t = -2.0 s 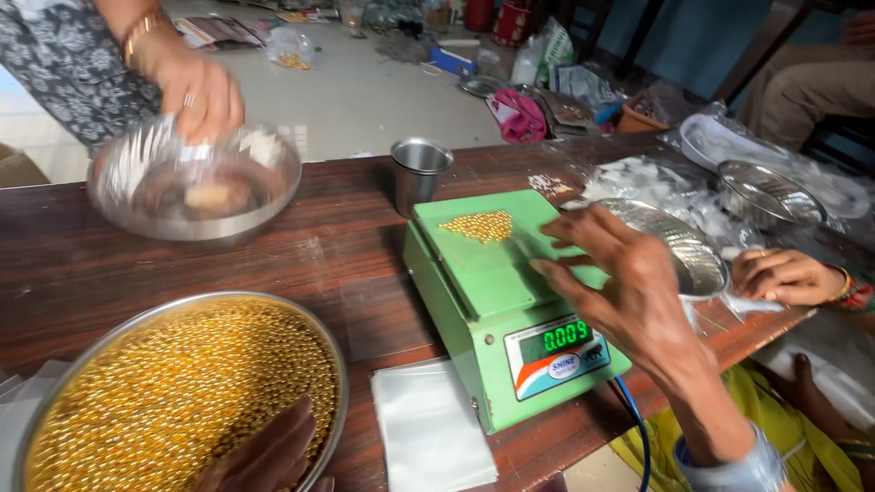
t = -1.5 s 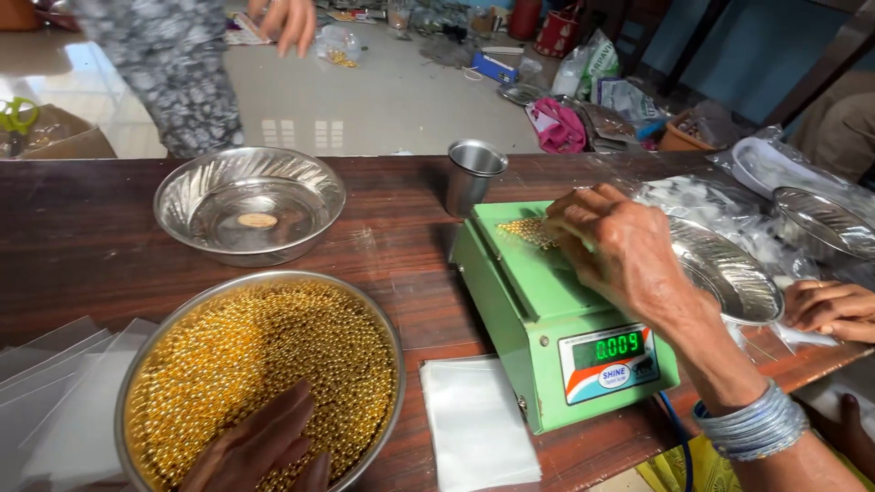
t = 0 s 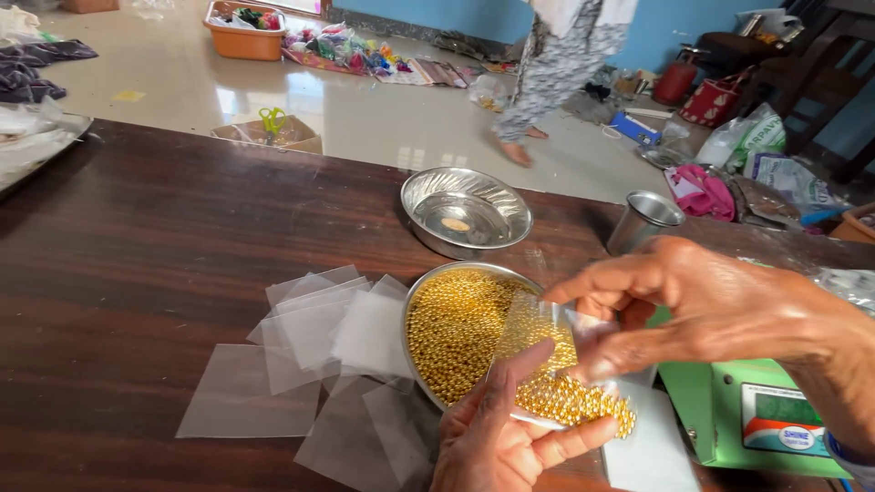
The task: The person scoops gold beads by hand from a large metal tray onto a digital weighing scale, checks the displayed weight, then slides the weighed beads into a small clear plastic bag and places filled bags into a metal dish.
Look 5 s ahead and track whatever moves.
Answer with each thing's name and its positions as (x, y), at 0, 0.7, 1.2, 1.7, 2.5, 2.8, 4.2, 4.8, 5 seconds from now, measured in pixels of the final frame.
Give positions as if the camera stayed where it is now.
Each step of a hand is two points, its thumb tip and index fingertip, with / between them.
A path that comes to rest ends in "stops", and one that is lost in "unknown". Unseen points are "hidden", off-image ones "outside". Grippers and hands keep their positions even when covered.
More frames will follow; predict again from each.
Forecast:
clear plastic bag of gold beads: (558, 380) (488, 159) (467, 181) (465, 203) stops
clear plastic bag for gold beads: hidden hidden hidden hidden (627, 415) (621, 410) (617, 417) (597, 469) (614, 473)
left hand: (495, 375)/(554, 353) (245, 281)/(282, 257) unknown
right hand: (587, 359)/(537, 306) (501, 134)/(493, 129) (470, 160)/(467, 155) (481, 154)/(479, 145) (626, 482)/(611, 421) outside/(605, 415) (628, 442)/(649, 433) (650, 450)/(650, 461) (643, 473)/(654, 464)

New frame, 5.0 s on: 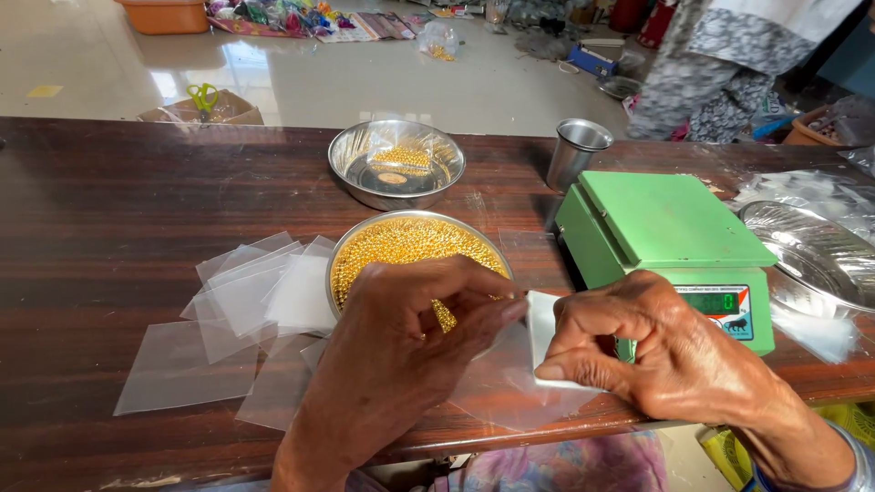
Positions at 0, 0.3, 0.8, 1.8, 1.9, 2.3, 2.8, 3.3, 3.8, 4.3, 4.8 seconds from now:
clear plastic bag for gold beads: (517, 376) (538, 367) (493, 295) (404, 252) (397, 251) (408, 249) (409, 221) (413, 216) (436, 224) (426, 224) (416, 230)
left hand: (517, 313)/(511, 300) (529, 343)/(505, 350) (466, 304)/(447, 309) (395, 301)/(375, 275) (389, 312)/(376, 274) (393, 311)/(380, 267) (390, 272)/(392, 258) (414, 264)/(409, 257) (437, 242)/(428, 227) (456, 231)/(425, 231) (414, 258)/(395, 248)
right hand: (548, 372)/(563, 364) (542, 389)/(604, 352) (523, 385)/(490, 323) (447, 335)/(400, 287) (445, 343)/(404, 298) (445, 303)/(436, 256) (434, 281)/(411, 265) (453, 233)/(441, 231) (437, 204)/(429, 202) (427, 224)/(427, 226) (446, 232)/(440, 240)

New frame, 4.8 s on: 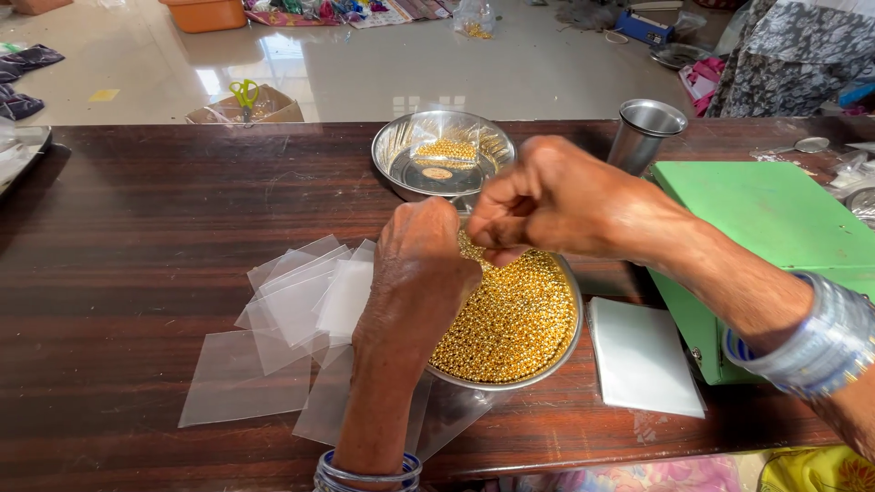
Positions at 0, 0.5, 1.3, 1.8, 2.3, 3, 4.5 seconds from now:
clear plastic bag for gold beads: (468, 238) (462, 241) (466, 233) (463, 242) (473, 272) (494, 271) (752, 178)
left hand: (465, 269)/(445, 258) (447, 262)/(446, 242) (473, 252)/(459, 239) (431, 247)/(437, 203) (439, 230)/(467, 224) (464, 285)/(476, 285) (678, 192)/(687, 191)
right hand: (503, 242)/(496, 251) (485, 317)/(459, 275) (475, 220)/(463, 216) (485, 215)/(475, 224) (501, 245)/(492, 242) (522, 253)/(514, 253) (796, 185)/(785, 171)

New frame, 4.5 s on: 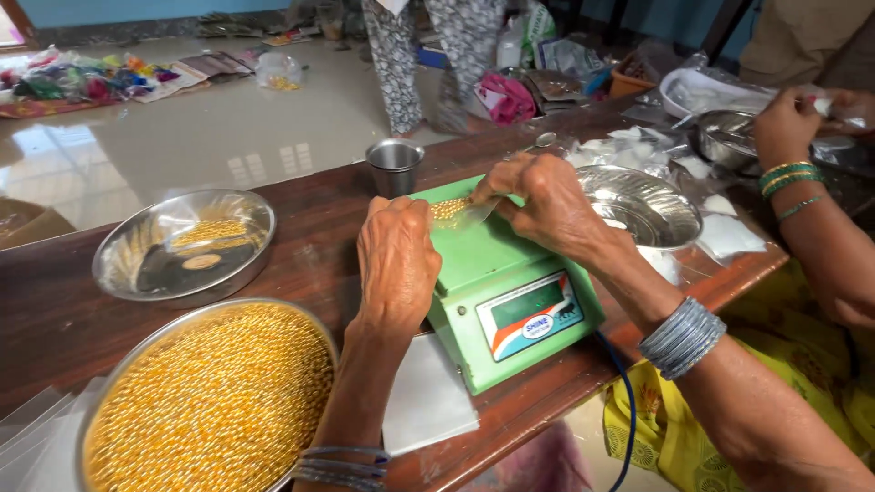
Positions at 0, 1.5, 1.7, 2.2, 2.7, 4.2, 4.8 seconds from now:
left hand: (416, 232)/(421, 230) (416, 269)/(406, 212) (416, 268)/(405, 212) (411, 264)/(400, 211) (382, 273)/(369, 205) (366, 272)/(344, 210) (368, 271)/(346, 211)
right hand: (497, 204)/(482, 196) (585, 204)/(578, 188) (593, 200)/(587, 187) (608, 195)/(604, 187) (691, 245)/(687, 237) (695, 361)/(687, 355) (693, 360)/(685, 354)

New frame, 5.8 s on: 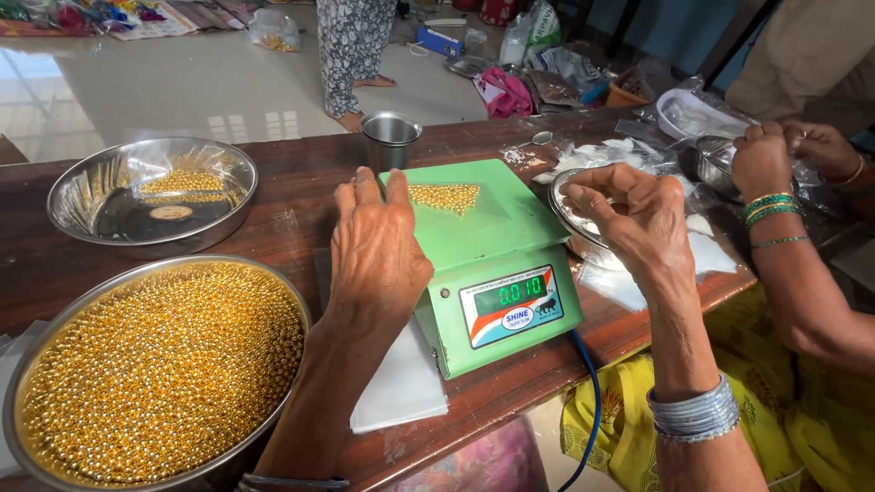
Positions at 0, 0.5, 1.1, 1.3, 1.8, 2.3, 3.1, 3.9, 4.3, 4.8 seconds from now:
clear plastic bag of gold beads: (179, 178) (179, 178) (179, 178) (179, 178) (179, 178) (179, 178) (170, 204) (170, 176) (194, 187) (194, 187)
clear plastic bag for gold beads: (447, 198) (441, 182) (180, 212) (45, 206) (58, 175) (123, 177) (121, 172) (104, 187) (134, 198) (146, 191)
left hand: (394, 242)/(387, 172) (400, 208)/(395, 194) (121, 201)/(117, 190) (20, 188)/outside (48, 142)/(44, 151) (113, 167)/(109, 168) (95, 164)/(92, 163) (90, 179)/(93, 176) (127, 189)/(134, 186) (125, 168)/(123, 157)
right hand: (574, 191)/(571, 184) (488, 213)/(492, 161) (207, 178)/(226, 176) (95, 165)/(112, 161) (154, 130)/(161, 120) (201, 164)/(202, 141) (169, 178)/(180, 141) (187, 166)/(183, 157) (144, 133)/(123, 148) (145, 166)/(152, 151)

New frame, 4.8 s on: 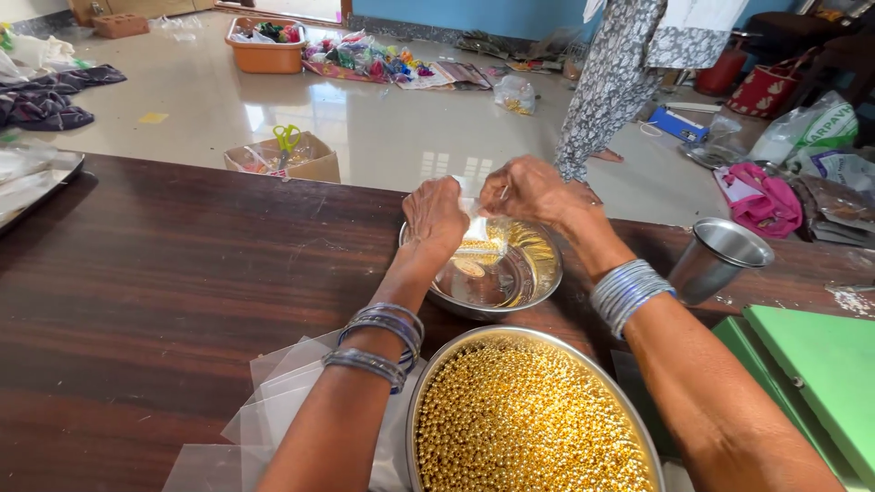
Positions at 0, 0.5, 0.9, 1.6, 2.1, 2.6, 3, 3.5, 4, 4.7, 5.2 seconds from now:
left hand: (455, 207)/(457, 199) (450, 203)/(443, 193) (443, 172)/(435, 159) outside/(318, 459) outside outside outside outside outside outside outside
right hand: (483, 212)/(489, 200) (487, 199)/(490, 179) (516, 189)/(518, 180) outside outside outside outside outside outside outside outside

